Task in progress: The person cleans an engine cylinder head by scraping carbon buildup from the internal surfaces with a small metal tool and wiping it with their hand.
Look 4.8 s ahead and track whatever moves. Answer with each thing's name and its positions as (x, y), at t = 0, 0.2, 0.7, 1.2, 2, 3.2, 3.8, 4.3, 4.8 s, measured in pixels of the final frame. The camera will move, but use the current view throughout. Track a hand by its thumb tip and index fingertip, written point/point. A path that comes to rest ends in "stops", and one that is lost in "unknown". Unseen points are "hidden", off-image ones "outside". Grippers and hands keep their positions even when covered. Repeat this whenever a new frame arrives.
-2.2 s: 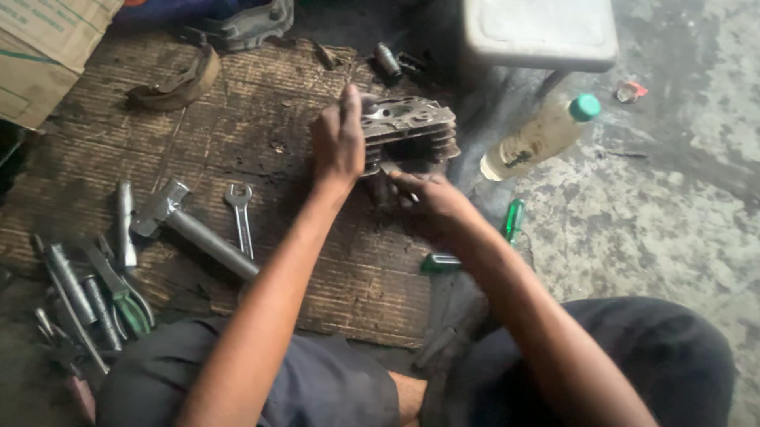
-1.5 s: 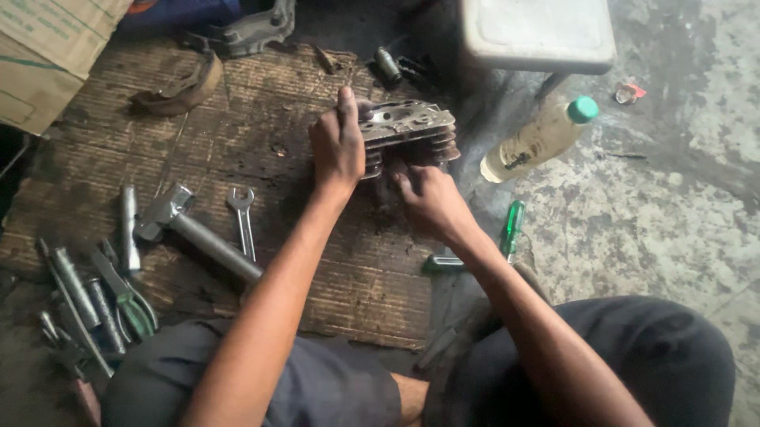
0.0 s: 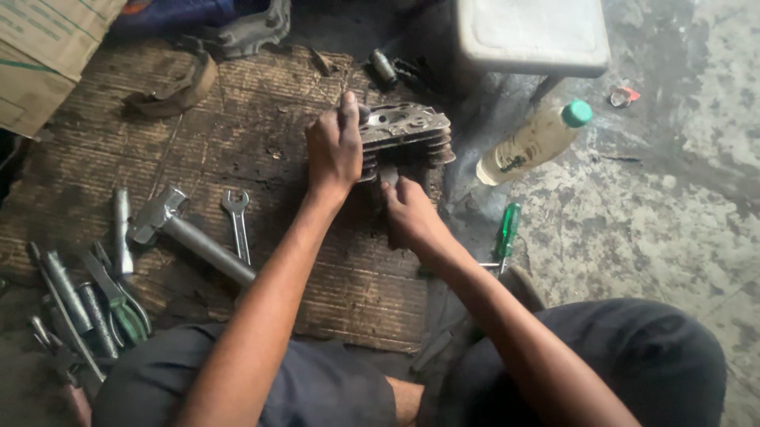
finned engine cylinder head: (403, 146) (401, 145) (402, 144) (401, 144) (394, 145) (393, 146) (392, 146) (388, 141) (389, 147)
flat metal scraper blade: (388, 177) (383, 184) (384, 181) (376, 187) (371, 175) (392, 167) hidden hidden hidden
left hand: (348, 93)/(365, 112) (346, 94)/(363, 113) (347, 92)/(365, 111) (347, 92)/(366, 113) (333, 77)/(371, 98) (309, 71)/(361, 88) (310, 75)/(357, 91) (313, 76)/(358, 90) (315, 79)/(361, 97)
right hand: (382, 180)/(383, 199) (376, 190)/(372, 205) (375, 185)/(368, 198) (356, 196)/(355, 208) (356, 207)/(354, 207) (386, 191)/(384, 166) (360, 200)/(357, 169) (385, 172)/(384, 165) (342, 319)/(359, 300)

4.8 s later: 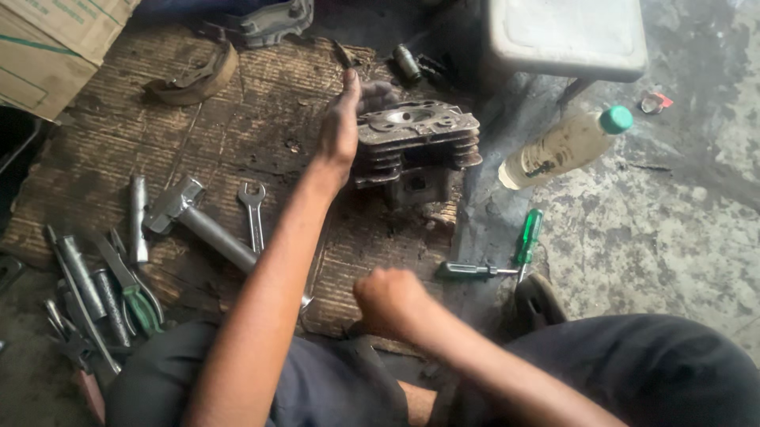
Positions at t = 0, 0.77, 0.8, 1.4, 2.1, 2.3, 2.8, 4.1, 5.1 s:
flat metal scraper blade: hidden hidden hidden hidden (431, 205) (407, 211) (406, 213) (412, 222) (407, 222)
left hand: (343, 73)/(387, 94) (350, 74)/(387, 94) (351, 74)/(387, 94) (364, 82)/(390, 106) (402, 103)/(397, 111) (401, 105)/(396, 114) (403, 105)/(397, 112) (405, 116)/(399, 114) (406, 115)/(403, 115)
right hand: (356, 321)/(374, 302) (358, 336)/(357, 331) (358, 335)/(357, 330) (366, 311)/(371, 284) (425, 200)/(429, 187) (421, 211)/(413, 194) (403, 226)/(418, 210) (404, 220)/(413, 212) (398, 219)/(405, 216)

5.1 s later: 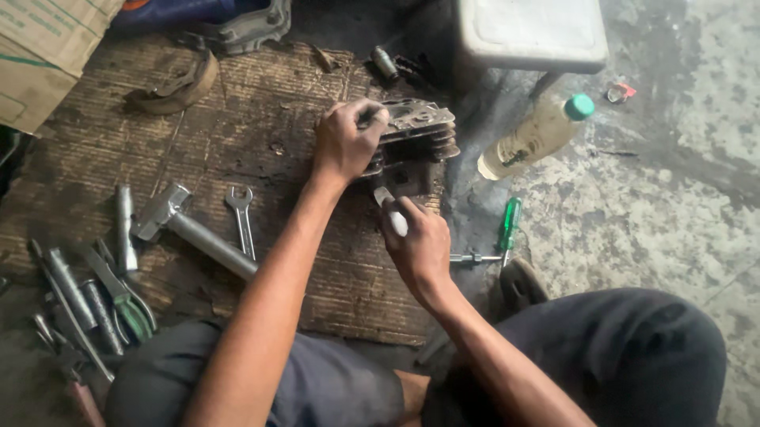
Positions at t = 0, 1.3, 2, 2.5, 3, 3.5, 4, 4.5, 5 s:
flat metal scraper blade: (392, 212) (399, 205) (396, 207) (397, 198) (398, 197) (397, 203) (404, 205) (401, 197) (400, 195)
right hand: (382, 210)/(389, 207) (387, 202)/(396, 195) (385, 204)/(397, 197) (386, 194)/(396, 187) (388, 193)/(398, 189) (388, 202)/(400, 201) (394, 199)/(404, 195) (391, 196)/(403, 189) (388, 191)/(400, 188)

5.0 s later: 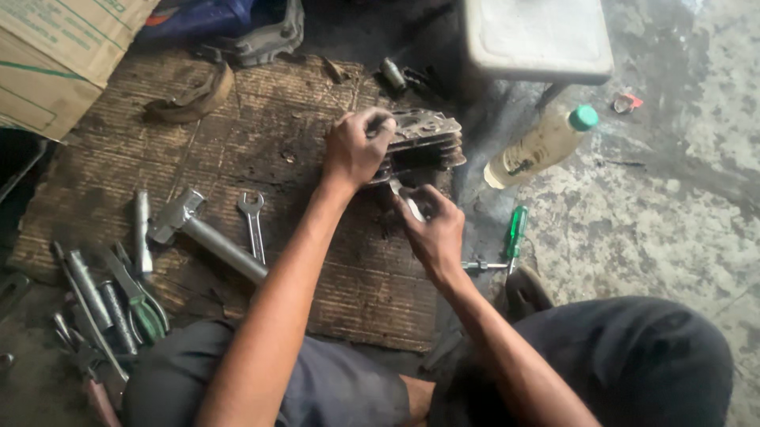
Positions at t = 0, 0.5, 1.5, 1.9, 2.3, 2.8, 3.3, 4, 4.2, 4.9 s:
flat metal scraper blade: (407, 202) (408, 207) (416, 190) (415, 188) (411, 187) (405, 188) hidden hidden hidden hidden
left hand: (390, 121)/(389, 119) (389, 117)/(386, 115) (390, 119)/(389, 117) (388, 121)/(389, 121) (388, 120)/(386, 118) (388, 119)/(387, 118) (386, 114)/(381, 126) (329, 72)/(405, 69) (341, 76)/(436, 97) (351, 75)/(428, 104)
right hand: (396, 197)/(407, 195) (399, 202)/(409, 196) (412, 188)/(416, 189) (413, 184)/(417, 187) (408, 192)/(411, 193) (404, 191)/(399, 199) (408, 190)/(401, 200) stops

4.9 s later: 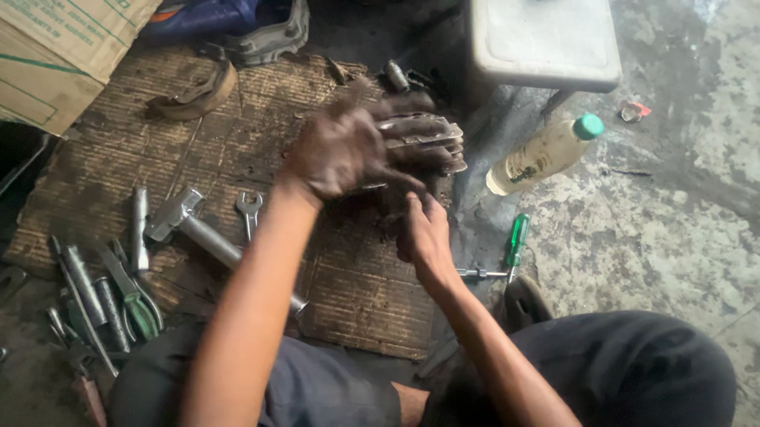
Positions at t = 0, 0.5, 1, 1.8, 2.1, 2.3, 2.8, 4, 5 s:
left hand: (348, 79)/(427, 111) (395, 123)/(388, 123) (395, 123)/(387, 122) (391, 124)/(382, 122) (392, 124)/(387, 127) (392, 123)/(387, 125) (391, 123)/(385, 127) (391, 124)/(384, 127) (378, 119)/(376, 133)
right hand: (412, 196)/(399, 197) (420, 197)/(417, 205) (408, 194)/(411, 196) (421, 193)/(420, 200) (415, 200)/(416, 202) (411, 199)/(413, 198) (405, 198)/(406, 201) (398, 216)/(409, 204) (393, 224)/(407, 203)

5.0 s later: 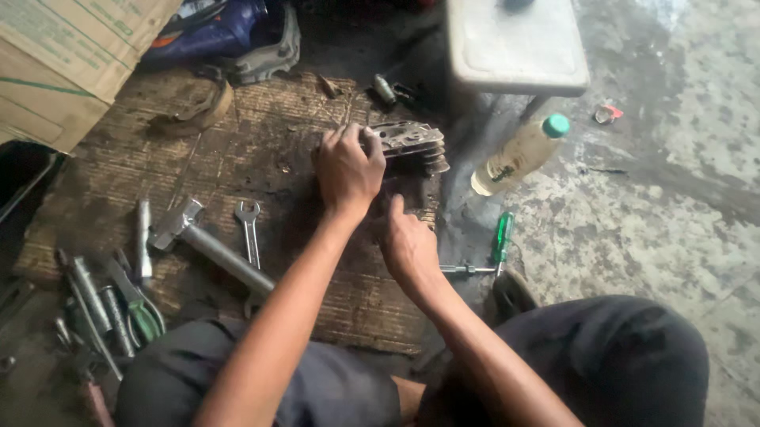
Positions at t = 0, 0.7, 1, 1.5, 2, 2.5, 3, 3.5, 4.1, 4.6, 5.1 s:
finned engine cylinder head: (401, 163) (406, 167) (408, 168) (407, 174) (409, 173) (385, 175) (405, 168) (407, 165) stops
left hand: (368, 127)/(367, 140) (368, 131)/(365, 138) (374, 133)/(368, 141) (372, 137)/(365, 141) (374, 135)/(368, 141) (356, 135)/(348, 145) (377, 144)/(375, 149) (382, 139)/(377, 142) stops
right hand: (385, 227)/(399, 207) (386, 227)/(395, 207) (390, 225)/(398, 207) (387, 226)/(395, 214) (388, 228)/(399, 209) (423, 248)/(424, 240) (423, 222)/(425, 191) (422, 232)/(425, 193) (427, 226)/(426, 195) (423, 223)/(427, 204) (422, 214)/(427, 205)

